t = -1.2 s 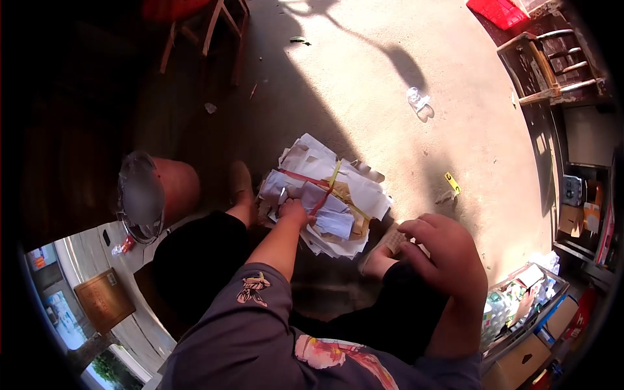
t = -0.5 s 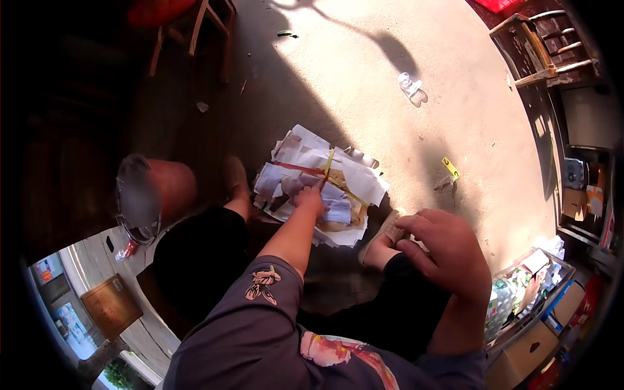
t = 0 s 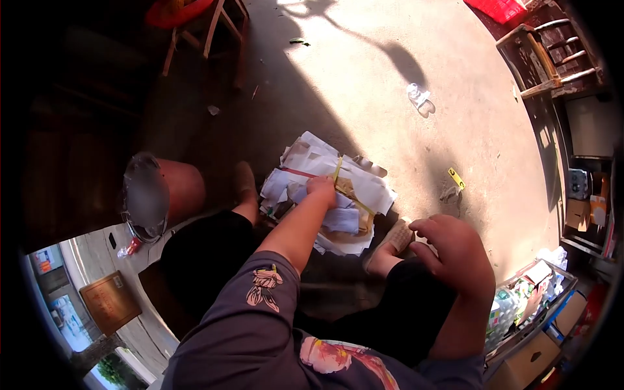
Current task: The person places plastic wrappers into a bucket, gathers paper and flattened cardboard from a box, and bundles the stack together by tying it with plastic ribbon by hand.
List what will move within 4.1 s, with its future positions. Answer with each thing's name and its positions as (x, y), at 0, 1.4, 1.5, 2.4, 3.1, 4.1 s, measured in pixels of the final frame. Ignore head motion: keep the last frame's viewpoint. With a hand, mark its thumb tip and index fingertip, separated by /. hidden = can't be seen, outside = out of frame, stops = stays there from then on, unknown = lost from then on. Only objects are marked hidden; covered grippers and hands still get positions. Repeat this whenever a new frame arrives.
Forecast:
bundle of paper and flattened cardboard: (328, 194) (329, 203) (325, 212) (333, 158) (330, 162) (327, 167)
red plastic ribbon: (312, 176) (329, 163) (347, 178) (347, 178) (347, 178) (352, 175)
left hand: (332, 201)/(329, 184) (318, 248)/(312, 237) (311, 276)/(307, 270) (333, 173)/(324, 151) (353, 156)/(348, 136) (354, 186)/(351, 181)
right hand: (419, 246)/(420, 229) (420, 234)/(421, 222) (418, 231)/(420, 219) (419, 210)/(417, 191) (414, 201)/(413, 183) (410, 179)/(414, 171)

